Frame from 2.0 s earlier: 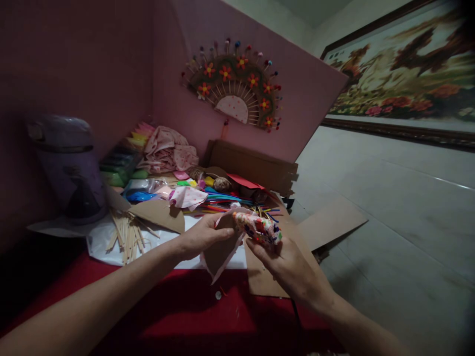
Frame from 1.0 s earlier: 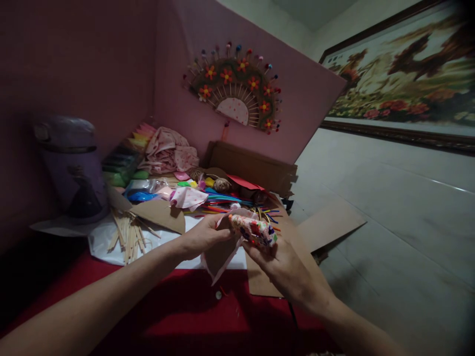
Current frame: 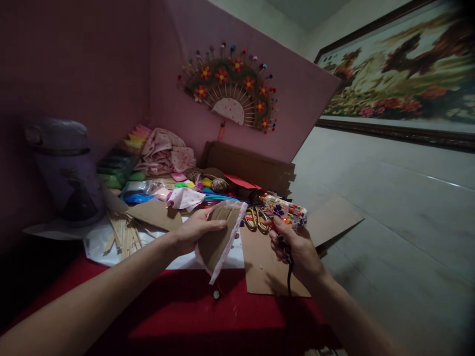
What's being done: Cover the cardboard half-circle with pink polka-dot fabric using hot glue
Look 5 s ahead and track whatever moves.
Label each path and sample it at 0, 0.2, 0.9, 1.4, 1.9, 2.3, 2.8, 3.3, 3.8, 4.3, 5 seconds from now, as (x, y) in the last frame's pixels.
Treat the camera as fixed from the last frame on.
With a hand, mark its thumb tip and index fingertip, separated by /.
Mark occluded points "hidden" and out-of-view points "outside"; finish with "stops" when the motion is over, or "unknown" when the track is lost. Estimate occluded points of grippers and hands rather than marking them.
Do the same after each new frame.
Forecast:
cardboard half-circle with pink polka-dot fabric: (219, 238) (215, 229) (217, 230) (222, 235) (221, 239) (221, 242) stops
floral-patterned hot glue gun: (286, 215) (269, 234) (281, 246) hidden hidden hidden hidden hidden hidden hidden hidden
left hand: (230, 224)/(232, 217) (225, 216)/(224, 208) (225, 218)/(228, 209) (227, 226)/(237, 210) (228, 230)/(238, 218) (228, 232)/(239, 224) (230, 231)/(235, 227) stops
right hand: (274, 218)/(268, 230) (263, 237)/(264, 242) (284, 250)/(284, 243) (255, 216)/(246, 217) (250, 213)/(250, 221) (255, 222)/(251, 223) (254, 222)/(248, 223) (252, 222)/(245, 224) (254, 219)/(246, 222) (250, 215)/(249, 228) (247, 217)/(249, 234)

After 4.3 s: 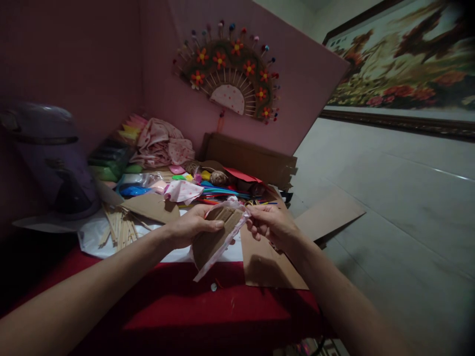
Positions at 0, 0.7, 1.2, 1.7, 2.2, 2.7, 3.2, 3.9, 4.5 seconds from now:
cardboard half-circle with pink polka-dot fabric: (216, 235) (216, 237) (215, 238) (214, 241) (214, 244) (213, 241) (214, 247) (213, 250) (210, 255)
left hand: (228, 227)/(235, 220) (227, 226)/(234, 222) (227, 227)/(234, 224) (227, 235)/(240, 222) (227, 237)/(237, 227) (227, 233)/(235, 222) (227, 242)/(235, 235) (226, 249)/(225, 247) (228, 248)/(219, 244)
right hand: (248, 208)/(247, 221) (245, 210)/(246, 228) (248, 215)/(248, 227) (240, 215)/(246, 229) (235, 218)/(249, 236) (247, 203)/(248, 233) (236, 211)/(244, 229) (233, 226)/(240, 234) (229, 228)/(238, 241)

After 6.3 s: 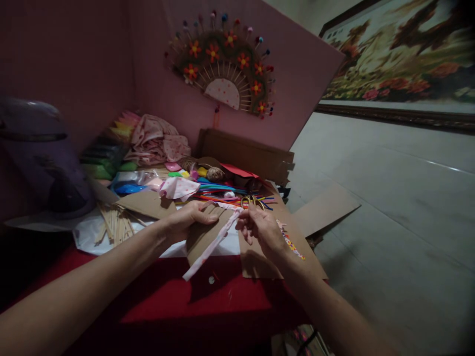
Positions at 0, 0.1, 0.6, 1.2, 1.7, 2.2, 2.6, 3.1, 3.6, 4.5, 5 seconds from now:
cardboard half-circle with pink polka-dot fabric: (209, 233) (209, 233) (210, 236) (210, 242) (221, 209) (214, 190) (205, 194) (216, 209) (221, 222) (221, 215) (203, 197)
left hand: (222, 221)/(224, 218) (222, 221)/(224, 219) (223, 224)/(226, 218) (225, 232)/(227, 227) (211, 190)/(219, 203) (227, 199)/(228, 187) (218, 196)/(217, 188) (223, 216)/(222, 213) (229, 232)/(227, 230) (228, 216)/(228, 210) (211, 194)/(213, 190)
right hand: (250, 202)/(239, 219) (249, 202)/(240, 218) (243, 202)/(239, 224) (238, 206)/(235, 226) (247, 205)/(247, 211) (229, 208)/(232, 214) (232, 198)/(225, 198) (230, 194)/(228, 199) (234, 195)/(230, 204) (250, 190)/(240, 192) (224, 205)/(221, 223)

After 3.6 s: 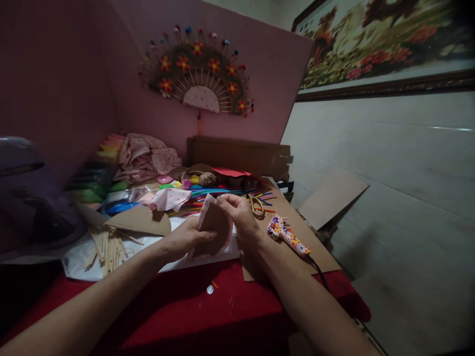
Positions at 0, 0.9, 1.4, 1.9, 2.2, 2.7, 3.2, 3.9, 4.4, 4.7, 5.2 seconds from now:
cardboard half-circle with pink polka-dot fabric: (211, 226) (210, 219) (190, 204) (191, 204) (189, 203) (192, 204) (190, 205) (190, 203) (191, 203) (199, 211) (203, 215)
floral-patterned hot glue gun: (285, 233) (285, 233) (285, 233) (285, 233) (285, 233) (285, 233) (285, 233) (281, 233) (292, 220) (279, 231) (246, 243)
left hand: (220, 235)/(220, 234) (217, 219)/(219, 213) (198, 199)/(200, 196) (199, 199)/(199, 194) (197, 198)/(198, 195) (202, 203)/(202, 200) (198, 200)/(199, 196) (198, 200)/(199, 192) (199, 201)/(200, 194) (206, 208)/(210, 200) (212, 213)/(214, 207)
right hand: (218, 197)/(219, 207) (236, 189)/(229, 192) (212, 209)/(214, 228) (213, 219)/(214, 225) (211, 216)/(211, 224) (212, 221)/(215, 225) (210, 219)/(215, 227) (280, 237)/(284, 233) (295, 231)/(292, 227) (268, 244)/(270, 251) (235, 257)/(247, 267)

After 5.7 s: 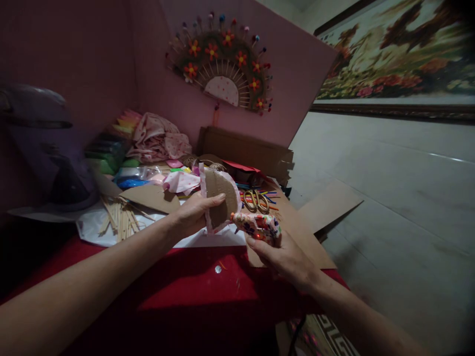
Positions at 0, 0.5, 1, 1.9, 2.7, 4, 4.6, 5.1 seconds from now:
right hand: (247, 237)/(251, 242) (248, 238)/(247, 243) (249, 236)/(255, 245) (250, 236)/(249, 241) (250, 239)/(248, 242) (248, 240)/(245, 243) (249, 238)/(244, 238) (253, 232)/(249, 232)

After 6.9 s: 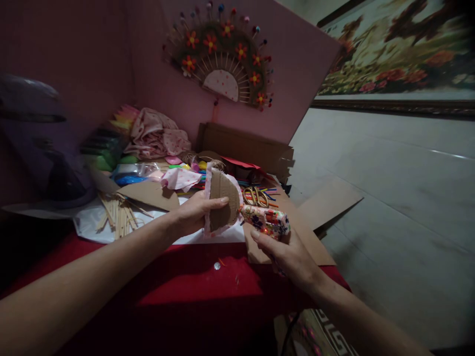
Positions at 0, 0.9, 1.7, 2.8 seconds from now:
cardboard half-circle with pink polka-dot fabric: (222, 200) (223, 202) (224, 207) (224, 214)
left hand: (233, 201)/(234, 197) (234, 205)/(236, 200) (236, 210)/(240, 206) (235, 222)/(241, 216)
right hand: (253, 230)/(254, 232) (253, 232)/(258, 237) (255, 222)/(256, 223) (258, 222)/(258, 225)

